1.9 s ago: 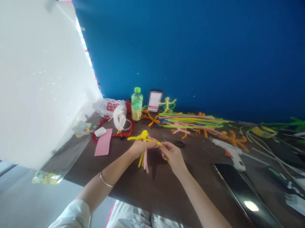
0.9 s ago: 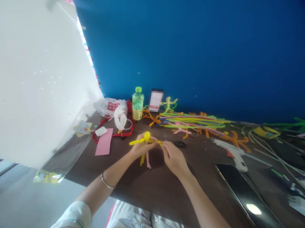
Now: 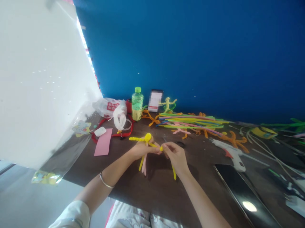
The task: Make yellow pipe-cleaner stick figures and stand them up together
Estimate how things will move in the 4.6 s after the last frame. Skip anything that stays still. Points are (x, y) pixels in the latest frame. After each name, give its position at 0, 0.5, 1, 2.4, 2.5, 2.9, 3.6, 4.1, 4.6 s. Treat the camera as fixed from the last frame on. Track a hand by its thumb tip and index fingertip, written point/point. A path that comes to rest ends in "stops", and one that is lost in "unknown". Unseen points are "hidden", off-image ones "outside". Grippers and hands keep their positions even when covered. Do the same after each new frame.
yellow and pink pipe-cleaner stick figure: (147, 142) (143, 141) (144, 141) (135, 135) (135, 135) (135, 134) (136, 137) (135, 137) (145, 143)
black-handled scissors: (178, 144) (178, 144) (178, 144) (173, 152) (173, 152) (174, 150) (165, 151) (162, 152) (161, 152)
long yellow pipe cleaner: (172, 166) (163, 152) (159, 145) (163, 143) (162, 141) (163, 136) (157, 131) (160, 127) (178, 150)
left hand: (160, 151)/(151, 144) (157, 142)/(151, 142) (157, 144)/(153, 144) (147, 133)/(139, 133) (147, 132)/(139, 133) (146, 132)/(139, 132) (144, 131)/(142, 131) (140, 129)/(141, 130) (153, 141)/(153, 141)
right hand: (163, 144)/(162, 147) (159, 148)/(156, 147) (163, 147)/(160, 145) (173, 147)/(173, 142) (172, 150)/(174, 144) (177, 153)/(178, 153) (162, 155)/(170, 157) (159, 159)/(166, 159) (157, 156)/(161, 158)

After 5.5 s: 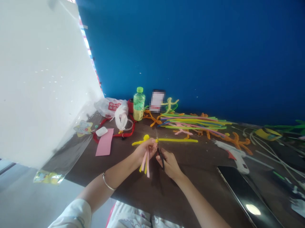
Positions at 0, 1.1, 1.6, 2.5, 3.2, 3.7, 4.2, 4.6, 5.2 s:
yellow and pink pipe-cleaner stick figure: (146, 144) (146, 144) (145, 142) (148, 143) (148, 143) (148, 132) (131, 119) (142, 123) (169, 135)
black-handled scissors: (160, 153) (164, 153) (172, 144) (166, 141) stops
long yellow pipe cleaner: (177, 141) (156, 129) (137, 129) (137, 129) (137, 129) (137, 129) (151, 131) (160, 133) hidden
left hand: (155, 141)/(153, 140) (155, 142)/(153, 141) (156, 141)/(150, 140) (161, 146)/(152, 144) (161, 150)/(156, 148) (149, 132)/(149, 134) (134, 120)/(137, 121) (143, 125)/(145, 127) (169, 136)/(166, 140)
right hand: (156, 155)/(156, 157) (160, 156)/(162, 158) (164, 147)/(170, 152) (168, 151)/(163, 148) (164, 150)/(163, 155) (172, 144)/(170, 142) (138, 131)/(139, 131) (163, 138)/(160, 136) (173, 142)/(171, 142)

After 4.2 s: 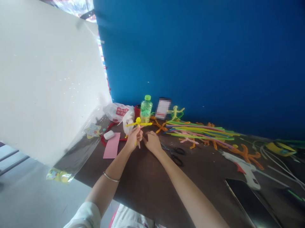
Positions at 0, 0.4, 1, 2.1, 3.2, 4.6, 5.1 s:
yellow and pink pipe-cleaner stick figure: (138, 125) (149, 130) (175, 142) (175, 145) (177, 150) stops
long yellow pipe cleaner: (159, 139) (168, 141) hidden hidden hidden (190, 159) (189, 166)
left hand: (141, 126)/(143, 127) (150, 131)/(152, 134) (176, 144)/(172, 147) (174, 144)/(168, 149) (177, 151)/(172, 154) (174, 152)/(176, 150) (174, 152)/(175, 153)
right hand: (144, 137)/(145, 136) (169, 146)/(166, 143) (179, 150)/(177, 150) (180, 151)/(178, 147) (179, 152)/(175, 149) (180, 153)/(177, 150) (179, 153)/(178, 151)

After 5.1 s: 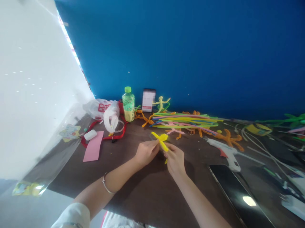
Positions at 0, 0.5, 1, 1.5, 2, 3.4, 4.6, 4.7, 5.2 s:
long yellow pipe cleaner: (166, 160) (167, 154) (168, 152) stops

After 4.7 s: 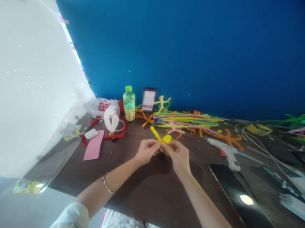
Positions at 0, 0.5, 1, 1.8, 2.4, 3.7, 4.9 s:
long yellow pipe cleaner: (168, 150) (168, 150) (170, 146) (171, 149) (170, 146) (147, 126) (155, 150)
left hand: (162, 143)/(162, 150) (162, 144)/(164, 149) (160, 144)/(163, 147) (160, 144)/(163, 150) (158, 143)/(157, 152) (158, 139)/(157, 142) (160, 142)/(160, 144)

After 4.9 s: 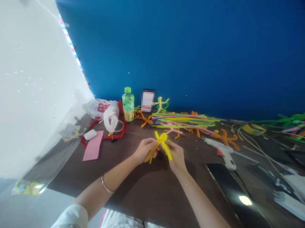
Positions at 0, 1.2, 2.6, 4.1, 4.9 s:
long yellow pipe cleaner: (153, 150) (154, 145) (157, 145) (160, 155) (161, 154)

